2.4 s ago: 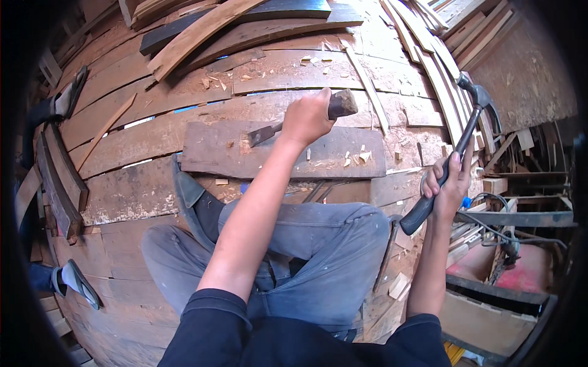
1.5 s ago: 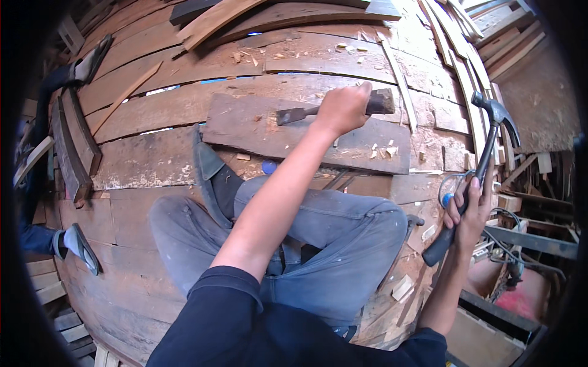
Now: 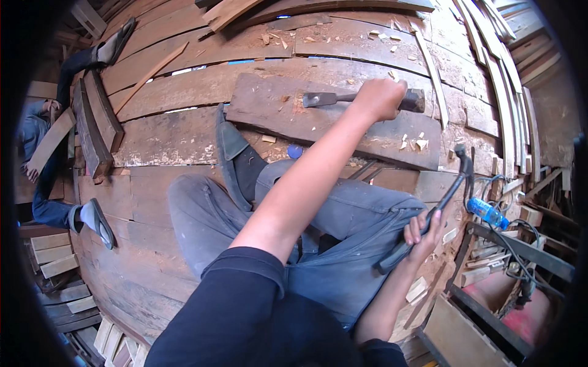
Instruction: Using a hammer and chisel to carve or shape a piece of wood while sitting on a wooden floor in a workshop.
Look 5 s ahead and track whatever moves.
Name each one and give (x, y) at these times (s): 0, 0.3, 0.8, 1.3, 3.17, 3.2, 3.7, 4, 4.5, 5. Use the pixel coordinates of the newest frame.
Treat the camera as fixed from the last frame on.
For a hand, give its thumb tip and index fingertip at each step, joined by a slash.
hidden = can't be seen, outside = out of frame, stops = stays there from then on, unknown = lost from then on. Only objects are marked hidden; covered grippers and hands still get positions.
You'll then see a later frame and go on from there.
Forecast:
wooden-handled chisel: (364, 98) (356, 76) (250, 59) (235, 82) (247, 77) (248, 78) (247, 81) (204, 82) (241, 88) (231, 77)
black claw hammer: (440, 206) (442, 202) (441, 204) (443, 200) (133, 7) outside hidden hidden (418, 232) (427, 230)
left hand: (391, 103)/(392, 95) (372, 82)/(367, 73) (258, 31)/(244, 32) (225, 62)/(221, 64) (252, 60)/(251, 65) (254, 59)/(252, 65) (255, 65)/(251, 67) (199, 64)/(197, 68) (227, 70)/(223, 72) (197, 62)/(197, 69)
right hand: (438, 211)/(450, 198) (441, 209)/(452, 195) (442, 212)/(451, 194) (443, 209)/(454, 192) (130, 10)/(131, 0) (121, 2)/outside unknown

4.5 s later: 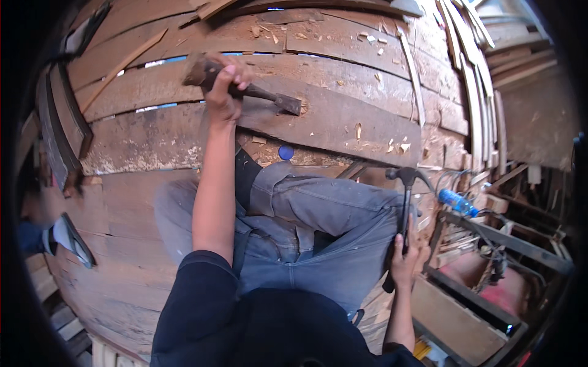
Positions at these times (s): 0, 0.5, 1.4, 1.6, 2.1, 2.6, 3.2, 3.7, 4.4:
wooden-handled chisel: (244, 89) (247, 79) (272, 110) (300, 102) (296, 100) (304, 104) (351, 157) (357, 143) (362, 139)
left hand: (230, 68)/(224, 68) (214, 58)/(209, 66) (280, 102)/(265, 93) (300, 86)/(286, 79) (313, 89)/(299, 80) (314, 106)/(304, 91) (368, 191)/(388, 183) (379, 178)/(400, 165) (403, 161)/(419, 137)
right hand: (400, 238)/(411, 217) (411, 232)/(416, 219) (413, 231)/(415, 220) (413, 231)/(415, 219) (413, 231)/(415, 220) (415, 231)/(416, 219) (415, 232)/(420, 219) stops

